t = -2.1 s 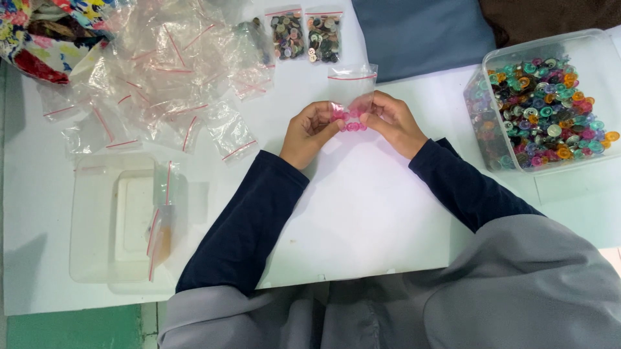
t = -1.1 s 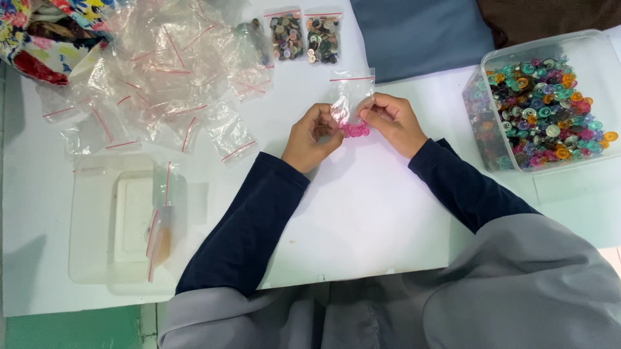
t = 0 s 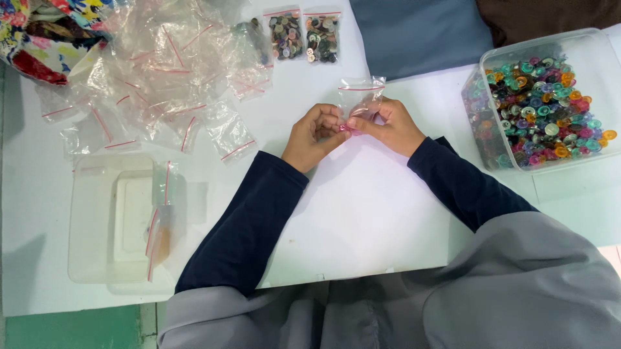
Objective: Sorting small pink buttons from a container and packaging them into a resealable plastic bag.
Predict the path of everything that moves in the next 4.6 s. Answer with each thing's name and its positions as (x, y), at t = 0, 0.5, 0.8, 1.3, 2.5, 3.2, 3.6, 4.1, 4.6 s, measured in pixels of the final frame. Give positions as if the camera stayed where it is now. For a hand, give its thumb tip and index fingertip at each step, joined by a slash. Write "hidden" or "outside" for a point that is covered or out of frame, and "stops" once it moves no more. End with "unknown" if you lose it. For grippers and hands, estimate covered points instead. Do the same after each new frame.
small clear zip bag of pink buttons: (359, 108) (353, 101) (354, 105) (353, 104) (348, 107) (346, 102) (348, 103) (349, 106) (352, 117)
left hand: (348, 134)/(339, 114) (342, 121)/(342, 116) (342, 123)/(342, 117) (342, 121)/(343, 117) (336, 117)/(338, 109) (339, 117)/(336, 106) (341, 118)/(340, 113) stops
right hand: (349, 124)/(349, 122) (350, 119)/(352, 117) (351, 125)/(352, 124) (355, 118)/(356, 112) (362, 121)/(358, 121) (351, 124)/(349, 118) (351, 126)/(350, 120) (351, 129)/(350, 121) (349, 133)/(350, 129)

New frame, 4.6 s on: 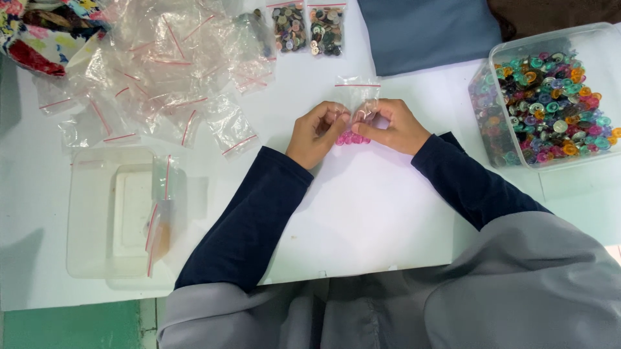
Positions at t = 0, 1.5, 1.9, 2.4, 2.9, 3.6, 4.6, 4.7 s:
small clear zip bag of pink buttons: (355, 112) (352, 142) (343, 153) (227, 201) outside (69, 208) (94, 191) (95, 190)
left hand: (346, 118)/(348, 115) (341, 110)/(347, 124) (335, 114)/(337, 136) (234, 182)/(252, 167) (9, 258)/(27, 249) (77, 190)/(74, 188) (102, 178)/(91, 181) (96, 177)/(98, 183)
right hand: (352, 129)/(353, 125) (365, 108)/(368, 126) (351, 112)/(354, 132) (242, 131)/(252, 144) (2, 238)/(25, 231) (81, 197)/(54, 172) (157, 148)/(129, 147) (156, 148)/(127, 148)

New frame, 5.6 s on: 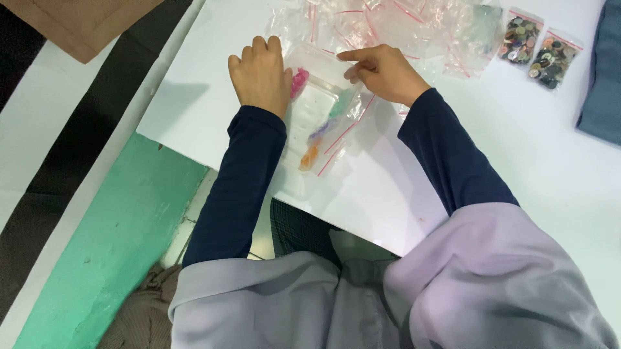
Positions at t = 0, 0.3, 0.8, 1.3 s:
small clear zip bag of pink buttons: (293, 77) (302, 76) (289, 68) (275, 61)
left hand: (286, 71)/(273, 54) (301, 72)/(294, 52) (300, 73)/(297, 53) (343, 86)/(332, 59)
right hand: (368, 71)/(340, 57) (366, 70)/(340, 58) (366, 70)/(340, 58) (355, 68)/(350, 48)

